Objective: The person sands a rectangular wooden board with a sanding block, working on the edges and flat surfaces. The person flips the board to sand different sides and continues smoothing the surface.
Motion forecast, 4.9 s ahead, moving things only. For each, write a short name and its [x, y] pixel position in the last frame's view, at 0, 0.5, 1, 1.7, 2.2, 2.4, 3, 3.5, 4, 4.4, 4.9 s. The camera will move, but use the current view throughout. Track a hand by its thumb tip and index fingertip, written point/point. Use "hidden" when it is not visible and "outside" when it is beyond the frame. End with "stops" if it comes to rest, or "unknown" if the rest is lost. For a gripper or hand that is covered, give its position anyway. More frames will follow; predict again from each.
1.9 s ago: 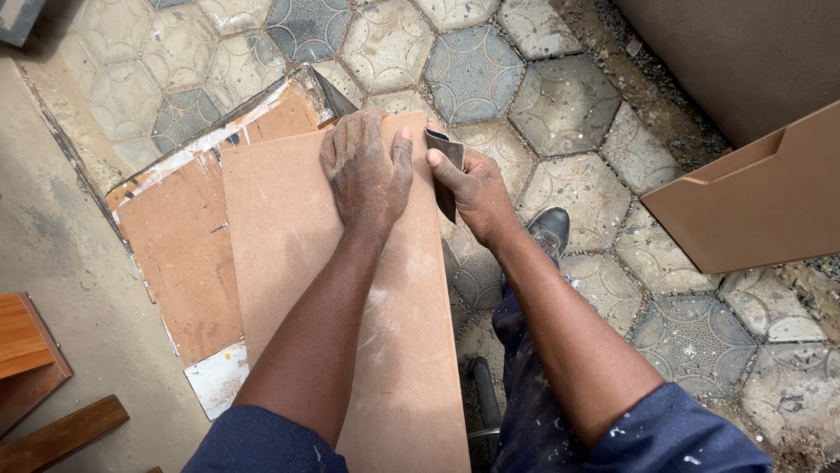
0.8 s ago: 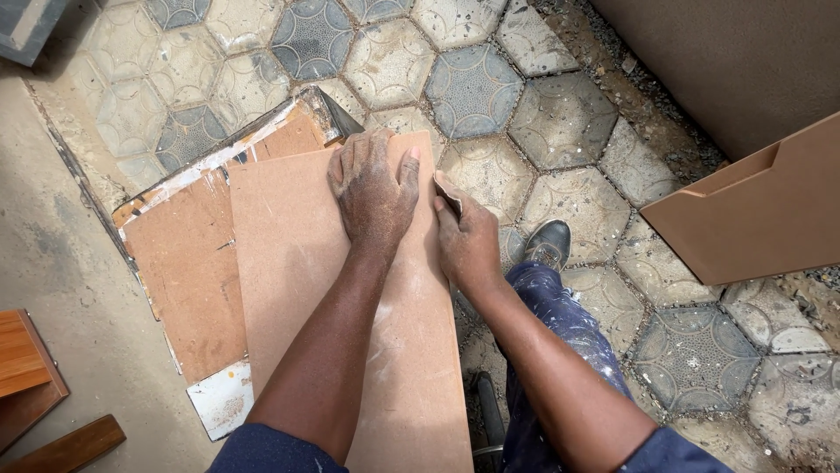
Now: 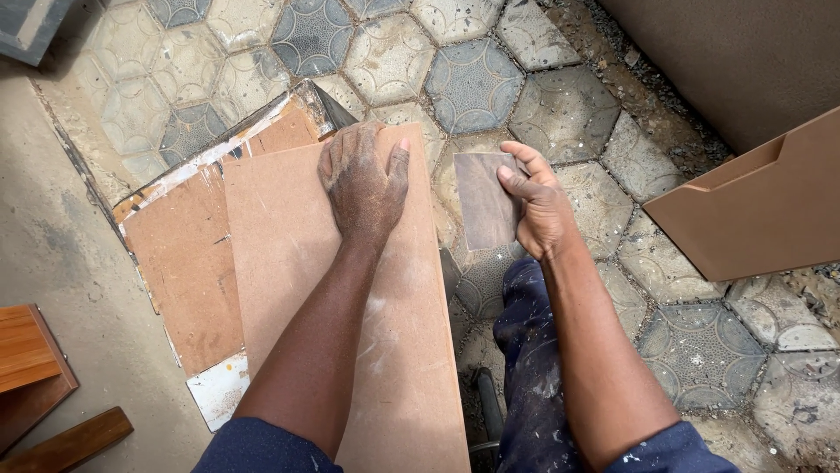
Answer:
folded dark sandpaper: [487, 200] [438, 213] [435, 213] [436, 225] [453, 213] [444, 205] [440, 161] [437, 164] [432, 144] [438, 183] [439, 182]
right hand: [499, 170]/[508, 147] [443, 182]/[434, 191] [413, 205]/[436, 191] [431, 197]/[436, 187] [430, 212]/[441, 175] [424, 211]/[433, 165] [431, 162]/[423, 133] [427, 165]/[423, 135] [422, 145]/[420, 112] [427, 177]/[423, 149] [431, 180]/[427, 150]

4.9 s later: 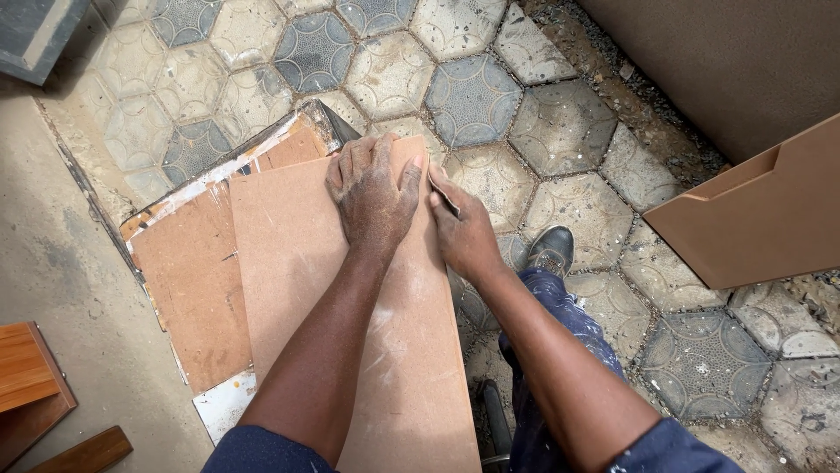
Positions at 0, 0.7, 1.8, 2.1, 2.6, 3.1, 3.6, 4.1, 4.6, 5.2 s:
folded dark sandpaper: [445, 197] [442, 176] [441, 179] [434, 240] [450, 266] [454, 212] [445, 177] [453, 207] [448, 189] [457, 211]
left hand: [419, 159]/[391, 139] [415, 159]/[391, 140] [405, 155]/[391, 138] [395, 147]/[390, 133] [388, 151]/[388, 122] [409, 170]/[392, 133] [417, 159]/[392, 134] [414, 157]/[395, 134] [411, 157]/[393, 134] [407, 158]/[395, 132]
right hand: [437, 196]/[432, 166] [428, 175]/[423, 146] [430, 179]/[423, 152] [423, 243]/[423, 202] [425, 309]/[417, 256] [440, 193]/[446, 167] [427, 155]/[431, 141] [437, 196]/[439, 180] [431, 184]/[434, 167] [436, 180]/[424, 187]

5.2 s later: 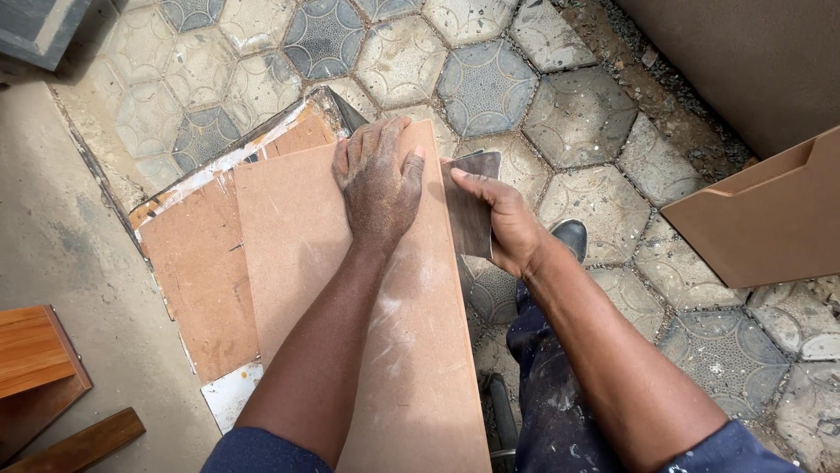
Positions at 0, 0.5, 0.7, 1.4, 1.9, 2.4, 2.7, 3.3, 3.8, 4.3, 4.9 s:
folded dark sandpaper: [471, 206] [450, 149] [468, 243] [452, 184] [471, 215] [461, 175] [460, 181] [450, 144] [451, 172] [455, 187] [463, 226]
right hand: [449, 173]/[437, 181] [435, 132]/[432, 147] [443, 196]/[442, 196] [443, 181]/[440, 195] [450, 200]/[446, 194] [448, 164]/[456, 172] [441, 167]/[449, 177] [436, 145]/[439, 150] [440, 170]/[439, 176] [438, 185]/[443, 196] [449, 213]/[452, 226]

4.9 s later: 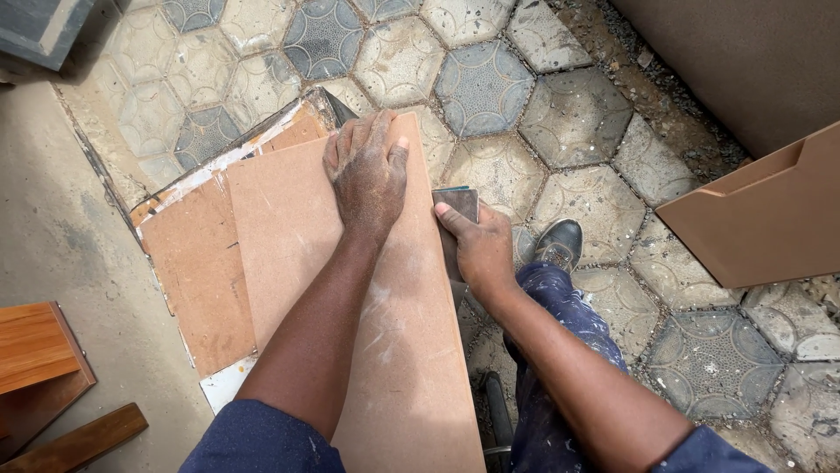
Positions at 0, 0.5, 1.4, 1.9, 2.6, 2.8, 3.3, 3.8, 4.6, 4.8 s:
folded dark sandpaper: [455, 219] [443, 187] [421, 181] [444, 196] [412, 154] [422, 156] [431, 135] [425, 102] [443, 260] [425, 169]
left hand: [403, 141]/[392, 115] [396, 136]/[392, 112] [364, 208]/[359, 173] [406, 199]/[386, 164] [408, 216]/[393, 172] [410, 211]/[392, 172] [412, 202]/[390, 169] stops
right hand: [441, 207]/[445, 220] [422, 178]/[432, 191] [400, 180]/[420, 147] [422, 175]/[389, 205] [395, 142]/[417, 114] [394, 144]/[405, 143] [421, 101]/[389, 119] [410, 88]/[388, 133] [415, 230]/[420, 232] [401, 166]/[397, 186]

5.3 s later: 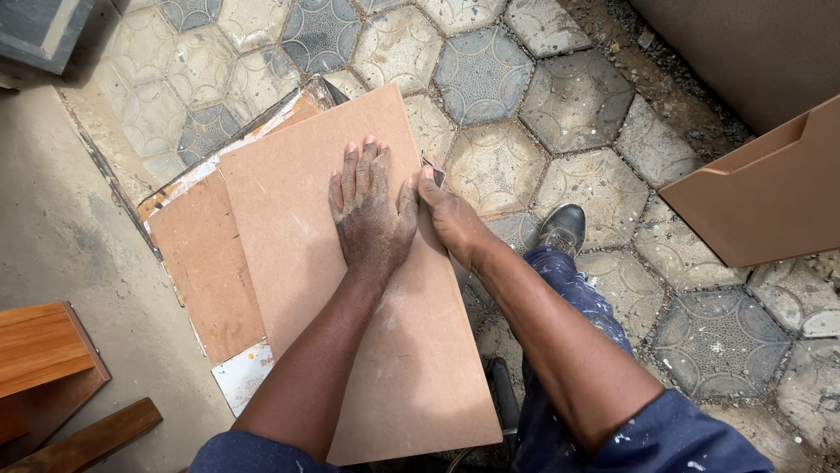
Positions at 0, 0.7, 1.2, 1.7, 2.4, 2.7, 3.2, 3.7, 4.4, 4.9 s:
rectangular tan MDF board: [356, 288] [354, 293] [354, 290] [350, 280] [354, 284] [352, 286] [352, 274] stops
folded dark sandpaper: [434, 176] [411, 129] [437, 237] [446, 215] [436, 232] [473, 230] [475, 230] [440, 206] [447, 233] [458, 249]
left hand: [410, 180]/[384, 147] [407, 182]/[386, 150] [412, 230]/[393, 191] [410, 224]/[393, 184] [403, 222]/[396, 186] [453, 261]/[413, 214] [408, 209]/[376, 177] [415, 213]/[372, 179] stops
right hand: [406, 156]/[397, 184] [381, 126]/[391, 127] [425, 240]/[436, 215] [427, 211]/[417, 227] [419, 227]/[432, 185] [484, 198]/[474, 196] [487, 190]/[470, 192] [427, 191]/[403, 213] [426, 229]/[432, 239] [464, 206]/[428, 217]

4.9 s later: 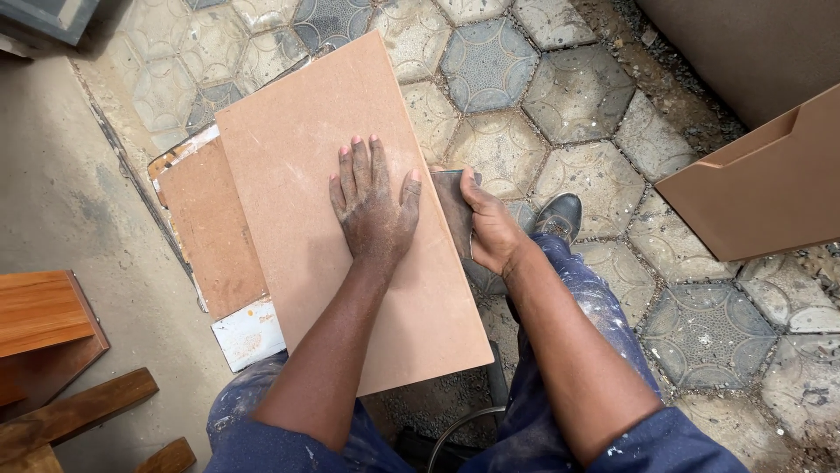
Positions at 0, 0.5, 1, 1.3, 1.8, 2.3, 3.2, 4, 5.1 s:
rectangular tan MDF board: [352, 226] [352, 213] [346, 212] [346, 218] [344, 218] [344, 215] [338, 218] [335, 220] [323, 231]
folded dark sandpaper: [454, 208] [468, 196] [452, 220] [443, 179] [455, 232] [450, 210] [441, 211] [437, 212] [416, 159]
left hand: [415, 173]/[375, 140] [449, 240]/[432, 197] [419, 181]/[397, 147] [419, 183]/[399, 149] [420, 183]/[398, 149] [419, 183]/[398, 148] [334, 185]/[337, 148] [341, 160]/[362, 145] [332, 166]/[325, 129]
right hand: [461, 164]/[426, 177] [481, 147]/[452, 154] [443, 216]/[440, 213] [422, 171]/[416, 199] [428, 230]/[433, 259] [429, 182]/[436, 210] [401, 260]/[394, 198] [395, 261]/[391, 198] [367, 188]/[375, 135]

